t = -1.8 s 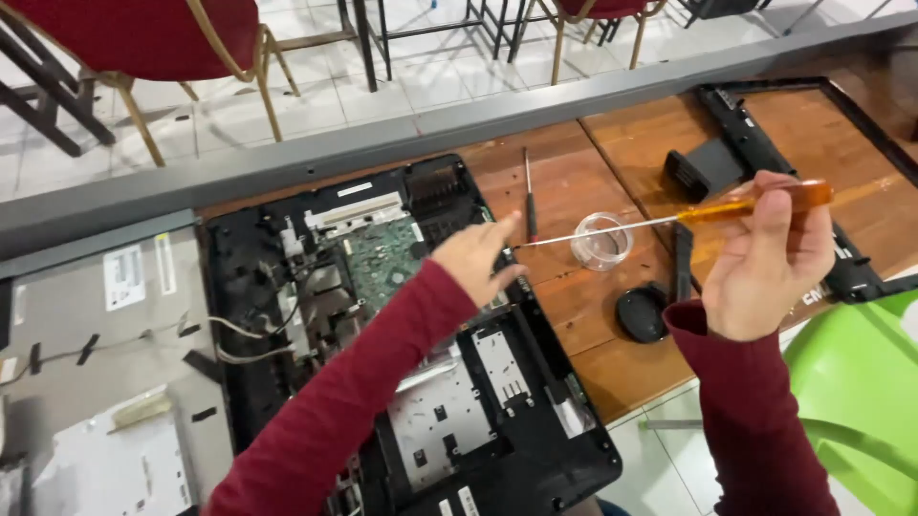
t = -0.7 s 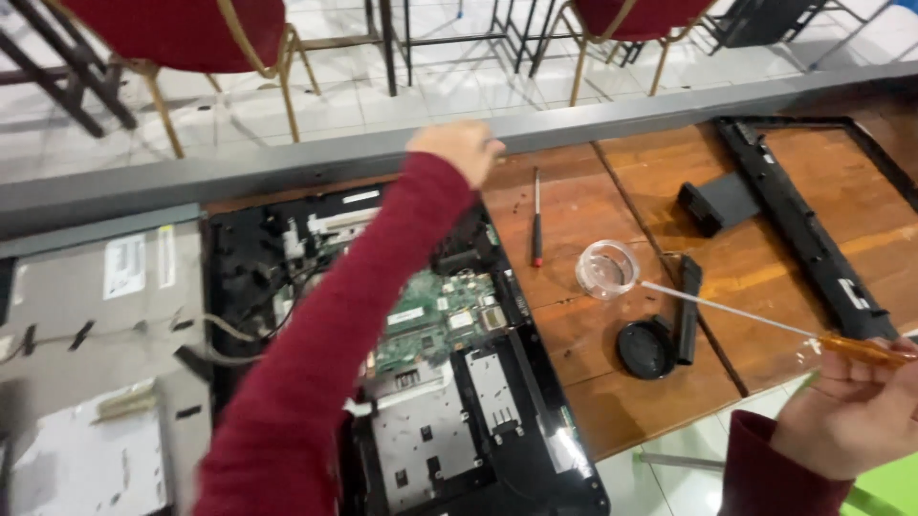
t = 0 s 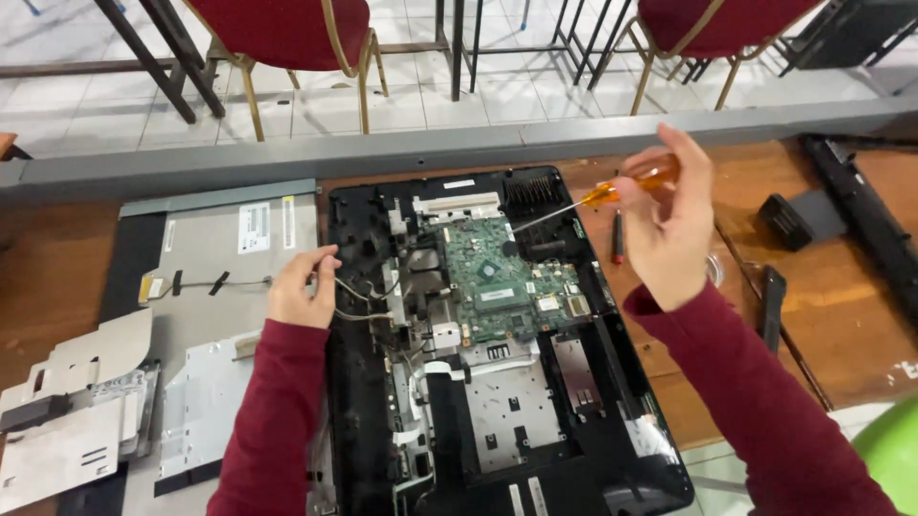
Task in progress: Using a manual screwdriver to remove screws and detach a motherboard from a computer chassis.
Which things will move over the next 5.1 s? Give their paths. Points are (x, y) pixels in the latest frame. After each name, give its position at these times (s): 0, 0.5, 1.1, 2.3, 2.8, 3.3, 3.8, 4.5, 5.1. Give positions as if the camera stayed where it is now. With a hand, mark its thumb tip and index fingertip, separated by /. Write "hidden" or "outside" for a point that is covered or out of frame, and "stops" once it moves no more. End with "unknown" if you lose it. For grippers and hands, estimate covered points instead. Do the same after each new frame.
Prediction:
orange-handled screwdriver: (602, 193) (459, 154) (439, 154) (422, 143) (432, 139) (442, 130) (422, 134) (430, 128) (433, 121)
left hand: (331, 256)/(337, 248) (323, 262)/(329, 254) (328, 263)/(336, 258) (333, 271)/(341, 263) stops
right hand: (624, 175)/(668, 126) (465, 136)/(485, 89) (445, 133)/(460, 93) (410, 116)/(425, 86) (453, 78)/(452, 70) (474, 76)/(447, 81) (427, 78)/(433, 79) (464, 87)/(417, 93) (430, 108)/(441, 102)

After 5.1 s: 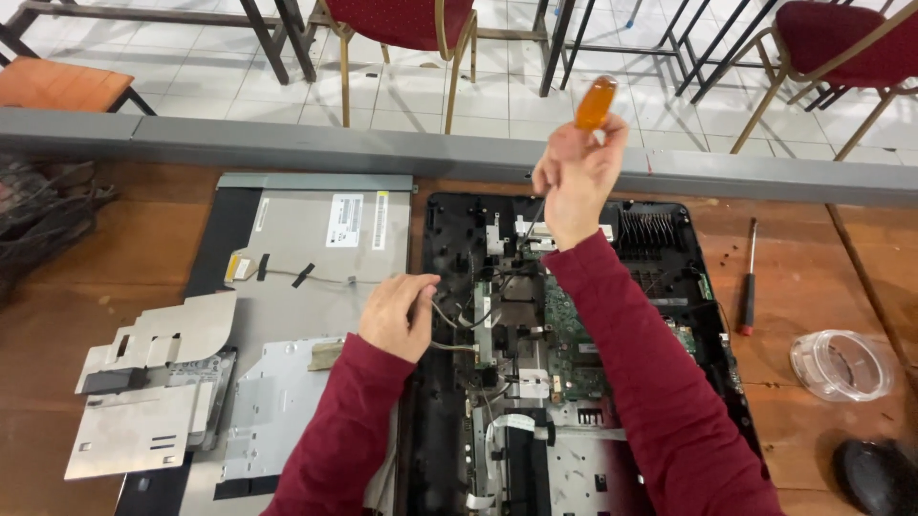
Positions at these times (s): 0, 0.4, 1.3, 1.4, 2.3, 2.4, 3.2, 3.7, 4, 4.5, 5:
orange-handled screwdriver: (577, 140) (575, 137) (591, 146) (591, 146) (576, 139) (565, 147) (607, 157) (595, 154) (595, 154) (591, 155) (558, 138)
right hand: (578, 126)/(591, 119) (596, 122)/(566, 111) (602, 125)/(572, 127) (603, 125)/(574, 127) (590, 124)/(581, 127) (601, 123)/(555, 128) (615, 135)/(596, 130) (595, 136)/(580, 145) (595, 135)/(579, 145) (586, 134)/(578, 131) (566, 124)/(562, 113)

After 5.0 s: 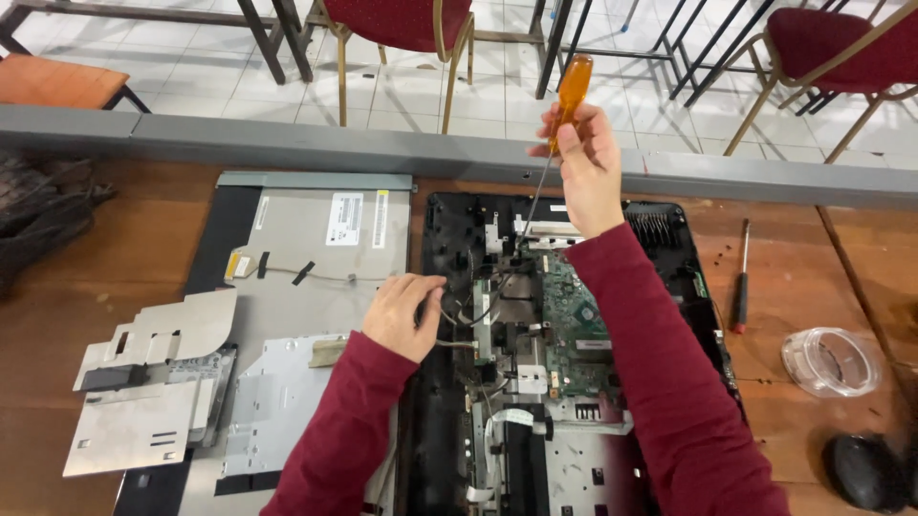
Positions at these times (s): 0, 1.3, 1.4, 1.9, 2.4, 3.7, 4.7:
orange-handled screwdriver: (556, 138) (403, 154) (407, 166) (303, 285) (515, 285) (607, 207) (590, 190)
left hand: (435, 293)/(443, 284) (445, 290)/(448, 287) (441, 287)/(446, 277) (403, 289)/(436, 290) (481, 328)/(463, 334) (420, 277)/(424, 275) (423, 279)/(426, 278)
right hand: (564, 125)/(561, 113) (491, 201)/(471, 183) (505, 188)/(490, 166) (470, 295)/(456, 282) (494, 278)/(505, 263) (608, 174)/(624, 201) (579, 167)/(609, 161)

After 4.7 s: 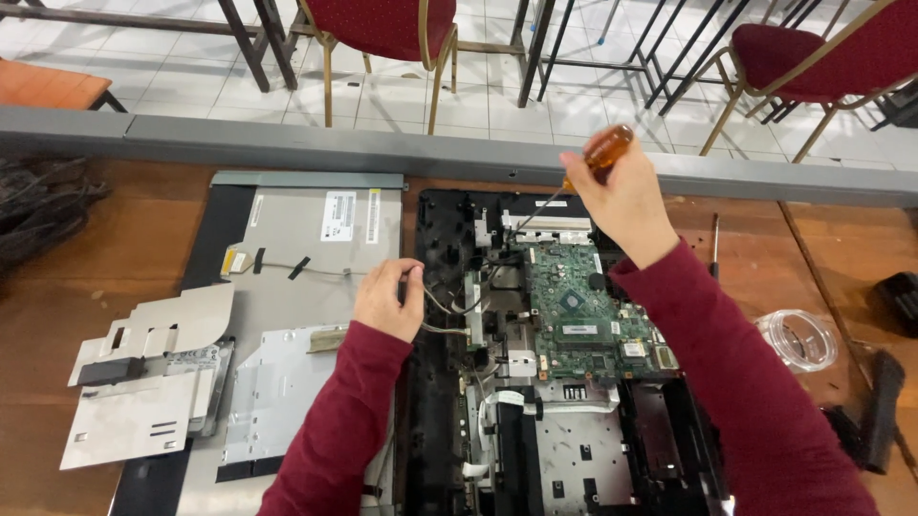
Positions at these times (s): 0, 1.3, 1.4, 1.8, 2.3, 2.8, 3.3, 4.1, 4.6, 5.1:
orange-handled screwdriver: (572, 182) (558, 156) (562, 157) (571, 158) (575, 173) (557, 168) (555, 166) (558, 169) (588, 171) (674, 280)
left hand: (418, 269)/(420, 268) (418, 274)/(422, 268) (418, 275)/(422, 269) (419, 276)/(423, 271) (423, 276)/(428, 276) (425, 279)/(431, 280) (426, 279)/(431, 281) (426, 280)/(431, 282) (428, 279)/(432, 280) (520, 348)/(510, 298)
right hand: (562, 161)/(588, 155) (593, 118)/(585, 91) (594, 116)/(584, 95) (609, 131)/(614, 79) (573, 125)/(597, 101) (544, 150)/(572, 129) (560, 156)/(578, 112) (564, 156)/(582, 117) (600, 153)/(625, 115) (722, 263)/(761, 224)

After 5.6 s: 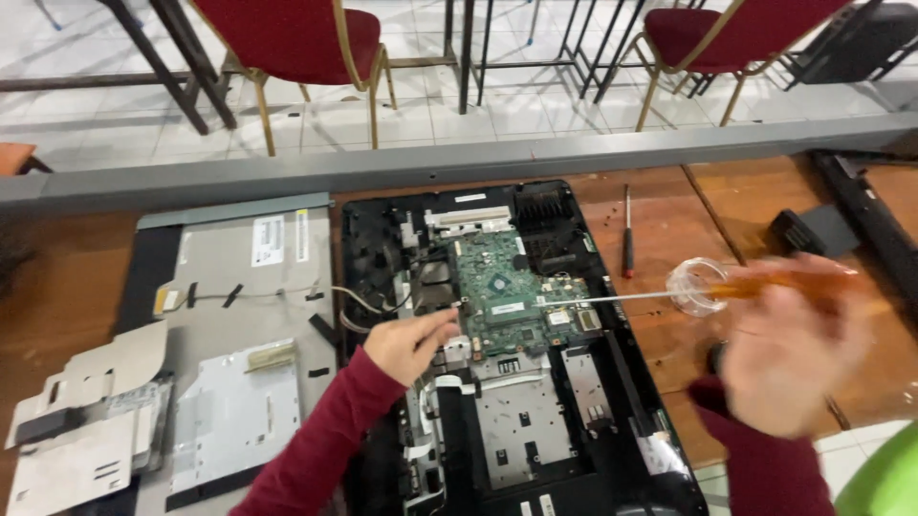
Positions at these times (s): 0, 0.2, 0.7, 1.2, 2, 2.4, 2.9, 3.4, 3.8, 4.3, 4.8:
orange-handled screwdriver: (710, 291) (797, 361) outside outside (657, 221) (571, 170) (561, 172) (561, 176) (562, 177) (560, 182) (544, 156)
left hand: (448, 333)/(454, 311) (510, 294)/(514, 284) (628, 235)/(624, 229) (618, 190)/(605, 186) (352, 267)/(356, 257) (359, 275)/(357, 262) stops

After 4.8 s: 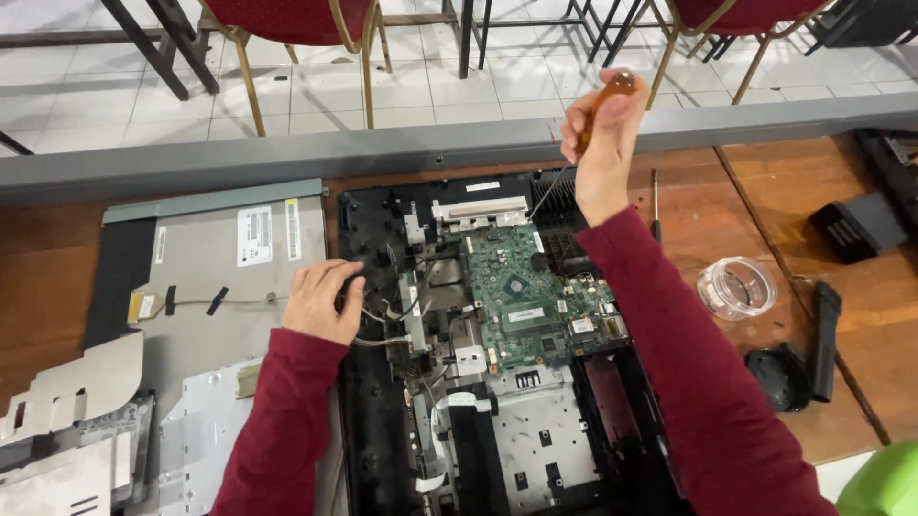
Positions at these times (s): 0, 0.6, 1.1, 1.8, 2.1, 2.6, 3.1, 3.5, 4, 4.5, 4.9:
orange-handled screwdriver: (581, 148) (555, 132) (569, 131) (586, 130) (584, 124) (603, 129) (595, 138) (612, 126) (593, 123) stops
right hand: (617, 95)/(596, 84) (538, 88)/(556, 84) (563, 82)/(580, 80) (644, 95)/(591, 93) (632, 89)/(583, 86) (596, 109)/(566, 109) (604, 130)/(580, 129) (613, 118)/(625, 105) (594, 122)/(607, 112) (570, 133)/(588, 112) (577, 136)/(584, 110)

